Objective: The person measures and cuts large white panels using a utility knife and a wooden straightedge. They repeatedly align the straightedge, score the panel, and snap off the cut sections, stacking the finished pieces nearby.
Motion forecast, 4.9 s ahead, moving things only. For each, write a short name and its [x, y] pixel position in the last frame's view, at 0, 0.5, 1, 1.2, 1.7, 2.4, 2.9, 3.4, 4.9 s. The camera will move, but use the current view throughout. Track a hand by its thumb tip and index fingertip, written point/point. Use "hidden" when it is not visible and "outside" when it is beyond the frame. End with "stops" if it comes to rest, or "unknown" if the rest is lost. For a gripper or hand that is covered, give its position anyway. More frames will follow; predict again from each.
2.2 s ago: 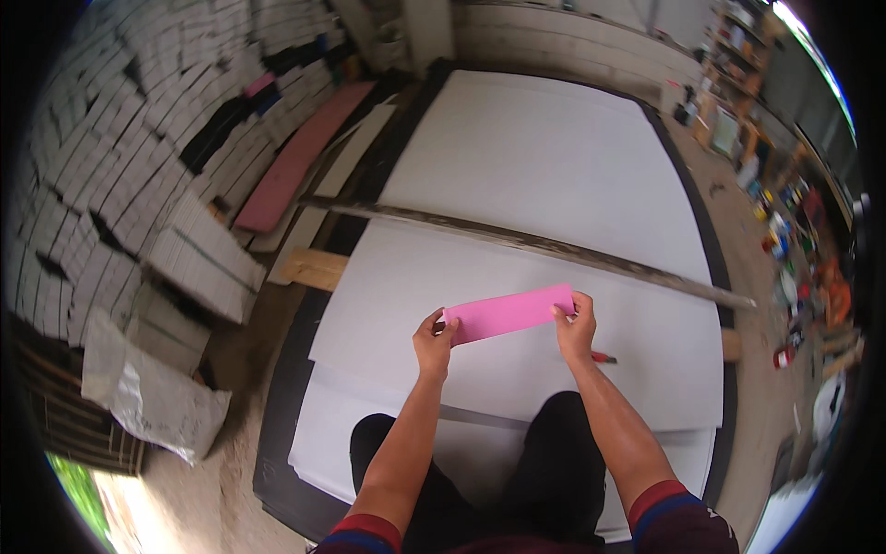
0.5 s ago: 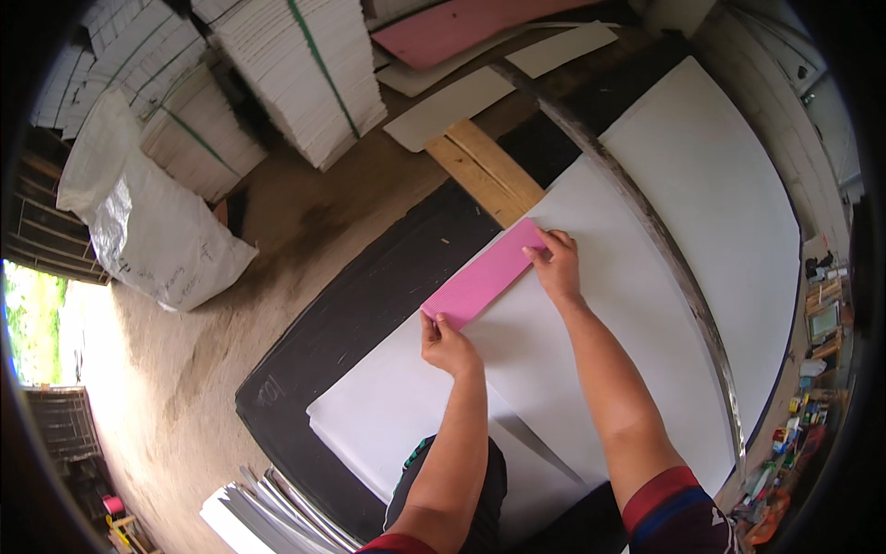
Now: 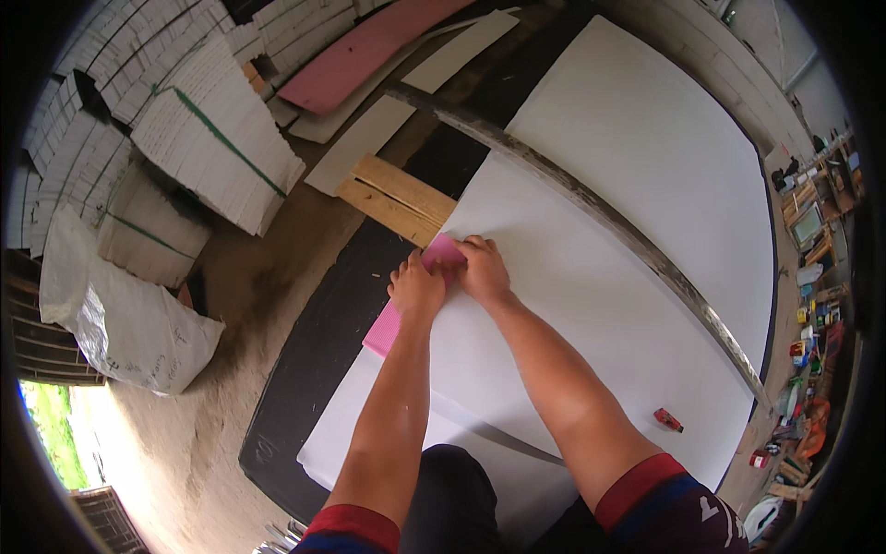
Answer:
pink rectangular foam template: [404, 296] [409, 279] [374, 269] [373, 269] [412, 281] [410, 291] [408, 291] [437, 336] [696, 466]
red utility knife: [669, 420] [669, 420] [669, 423] [667, 414] [545, 270] [461, 238] [462, 239] [573, 285] [681, 504]
left hand: [434, 261]/[412, 252] [412, 251]/[391, 250] [390, 227]/[373, 233] [391, 228]/[373, 234] [426, 250]/[403, 248] [439, 256]/[418, 257] [438, 256]/[417, 256] [491, 328]/[457, 290] [708, 443]/[721, 434]
right hand: [456, 262]/[454, 241] [547, 319]/[554, 299] [650, 394]/[657, 402] [652, 399]/[656, 404] [544, 287]/[543, 268] [479, 253]/[454, 234] [469, 252]/[450, 236] [554, 298]/[563, 300] [675, 497]/[670, 507]

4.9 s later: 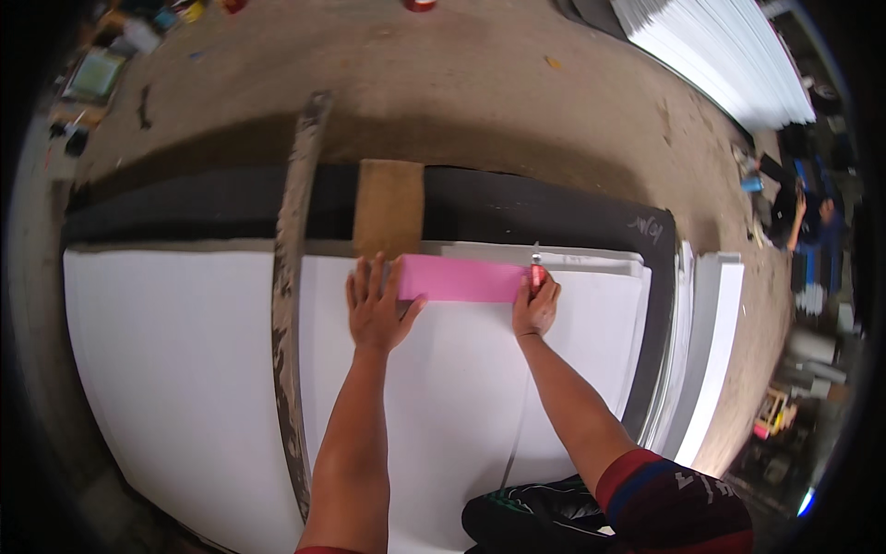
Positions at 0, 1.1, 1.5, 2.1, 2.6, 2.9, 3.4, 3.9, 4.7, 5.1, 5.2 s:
pink rectangular foam template: [467, 280] [461, 293] [455, 295] [456, 296] [464, 293] [462, 287] [478, 272] [480, 270] [487, 276] [476, 313] [482, 318]
red utility knife: [537, 273] [534, 294] [524, 299] [522, 301] [527, 293] [533, 278] [543, 308] [412, 289] [426, 300] [469, 341] [481, 346]
left hand: [422, 300]/[397, 260] [415, 318]/[396, 278] [405, 321]/[384, 285] [402, 322]/[383, 284] [403, 315]/[387, 277] [425, 264]/[415, 252] [436, 273]/[445, 251] [443, 270]/[450, 251] [449, 270]/[456, 245] [420, 329]/[434, 304] [417, 334]/[431, 307]
right hand: [524, 278]/[541, 270] [526, 291]/[534, 294] [519, 301]/[529, 293] [516, 302]/[527, 298] [520, 290]/[526, 299] [526, 280]/[529, 290] [518, 312]/[538, 315] [402, 323]/[415, 285] [414, 327]/[442, 311] [451, 337]/[446, 345] [462, 342]/[456, 349]

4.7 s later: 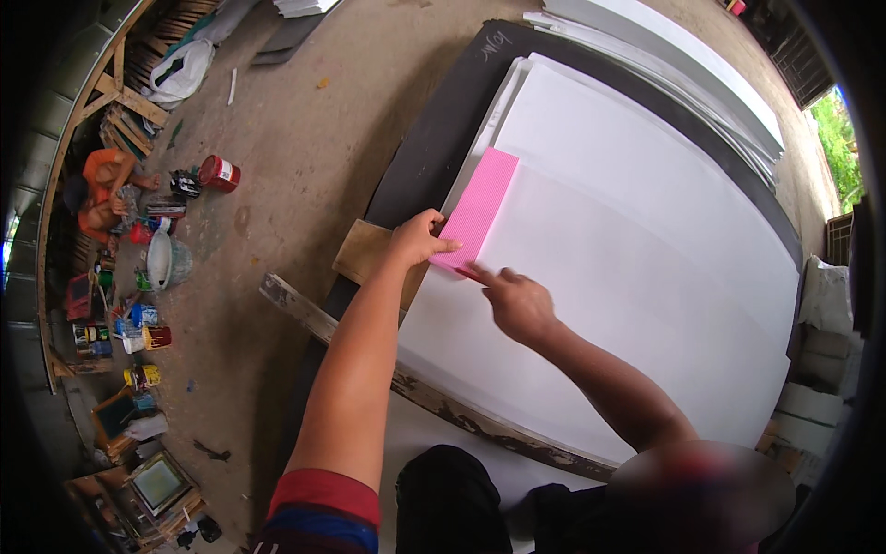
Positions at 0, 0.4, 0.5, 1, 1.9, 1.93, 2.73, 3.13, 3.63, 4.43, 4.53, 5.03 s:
pink rectangular foam template: [478, 211] [502, 233] [509, 229] [543, 142] stops
red utility knife: [469, 273] [531, 250] [540, 241] [577, 168] [611, 449] [611, 453] [634, 440] [647, 449] [644, 458] [659, 450] [660, 449] [668, 427]
long weathered wooden straightedge: [471, 421] [471, 421] [471, 421] [471, 421] [564, 421] [566, 421] [610, 410] [588, 413] [564, 423] [575, 414] [583, 416] [620, 409]
left hand: [459, 244]/[441, 229] [498, 290]/[481, 269] [501, 295]/[483, 272] [505, 297]/[483, 270] [515, 429]/[537, 393] [512, 426]/[536, 393] [514, 386]/[536, 363] [524, 408]/[544, 371] [524, 426]/[534, 385] [534, 415]/[541, 377] [532, 413]/[545, 375] [509, 382]/[545, 349]
right hand: [489, 294]/[486, 262] [520, 265]/[527, 274] [528, 257]/[534, 266] [563, 181]/[564, 186] [610, 455]/[625, 438] [610, 461]/[626, 440] [633, 443]/[654, 428] [646, 451]/[665, 436] [642, 463]/[662, 445] [657, 448]/[674, 431] [659, 445]/[675, 431] [661, 437]/[686, 413]

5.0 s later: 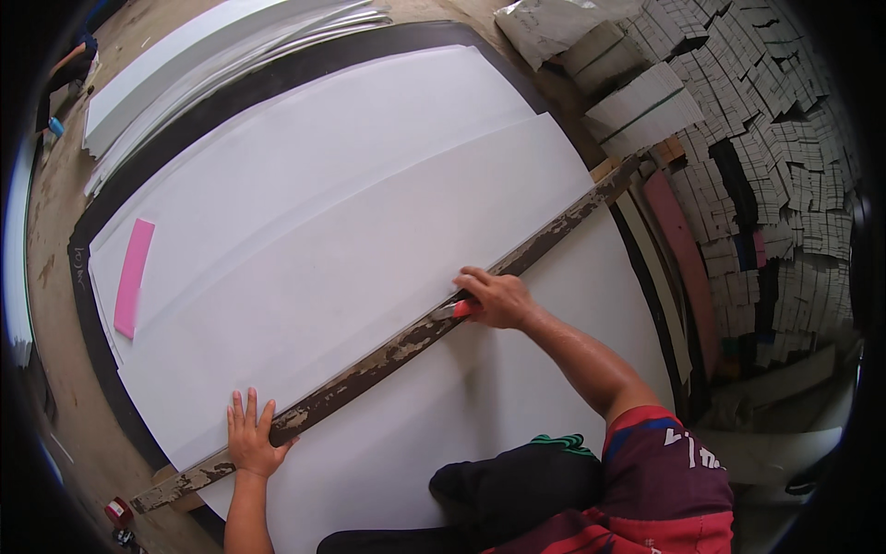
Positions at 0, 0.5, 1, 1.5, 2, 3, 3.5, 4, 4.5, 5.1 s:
red utility knife: [461, 309] [478, 292] [480, 291] [486, 292] [484, 285] [477, 276] [451, 298] [309, 360] [311, 353] [313, 353]
long weathered wooden straightedge: [410, 343] [417, 338] [420, 335] [419, 341] [416, 340] [406, 342] [383, 361] [318, 404] [296, 420] [295, 421]
left hand: [294, 442]/[271, 403] [292, 443]/[270, 403] [292, 442]/[270, 402] [295, 445]/[273, 404] [276, 416]/[256, 388] [279, 415]/[259, 384] [290, 419]/[267, 386] [300, 408]/[276, 375] [182, 463]/[189, 500] [181, 467]/[189, 497]
right hand: [469, 320]/[460, 280] [486, 306]/[482, 274] [487, 305]/[483, 272] [494, 298]/[486, 274] [475, 304]/[482, 270] [472, 305]/[491, 269] [444, 308]/[455, 283] [321, 365]/[309, 339] [323, 359]/[310, 337] [322, 358]/[310, 337]

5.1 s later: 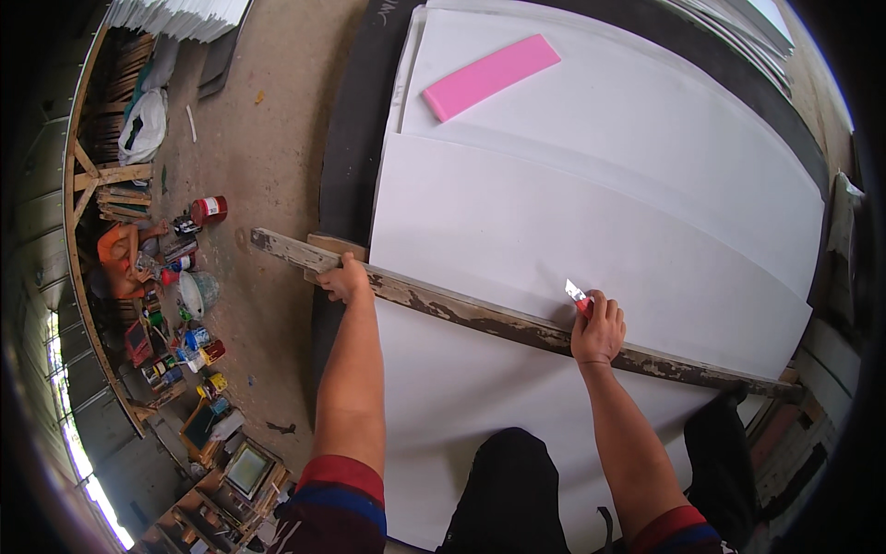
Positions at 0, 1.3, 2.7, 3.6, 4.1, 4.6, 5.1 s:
red utility knife: [581, 302] [520, 287] [492, 308] [670, 365] [706, 371] [699, 369] [725, 379]
long weathered wooden straightedge: [515, 328] [489, 318] [514, 328] [559, 363] [595, 380] stops
left hand: [347, 254]/[323, 278] [332, 264]/[331, 280] [327, 265]/[321, 282] [301, 259]/[298, 275] [297, 243]/[290, 255] [610, 311]/[593, 282] [595, 314]/[575, 283]
right hand: [583, 311]/[592, 291] [530, 304]/[527, 288] [516, 330]/[518, 323] [691, 380]/[691, 374] [721, 385]/[722, 381] [709, 383]/[710, 377] [737, 391]/[737, 387]

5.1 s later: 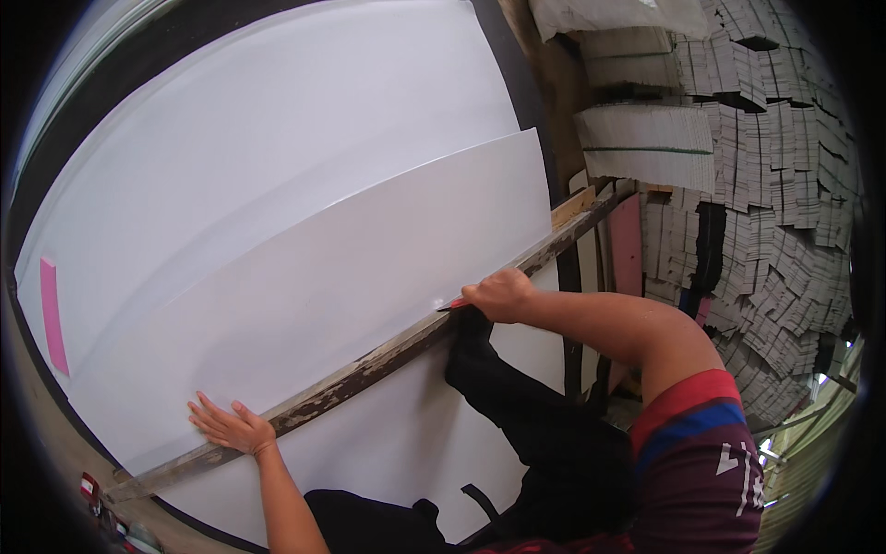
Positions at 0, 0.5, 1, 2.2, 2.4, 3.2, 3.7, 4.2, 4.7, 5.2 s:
red utility knife: [457, 303] [538, 251] [566, 231] [298, 342] [294, 332] [258, 352] [182, 397] [145, 462] [145, 456] [153, 453]
left hand: [231, 400]/[197, 393] [225, 410]/[191, 400] [226, 410]/[192, 399] [245, 386]/[213, 375] [240, 378]/[206, 369] [254, 387]/[219, 365] [170, 430]/[143, 409] [138, 449]/[148, 446] [138, 447]/[145, 447] [137, 454]/[139, 444]
right hand: [487, 301]/[484, 295] [560, 250]/[557, 244] [590, 232]/[586, 228] [321, 344]/[317, 338] [318, 335]/[314, 328] [272, 358]/[275, 348] [197, 409]/[197, 395] [160, 461]/[142, 457] [159, 451]/[143, 452] [167, 450]/[152, 446]

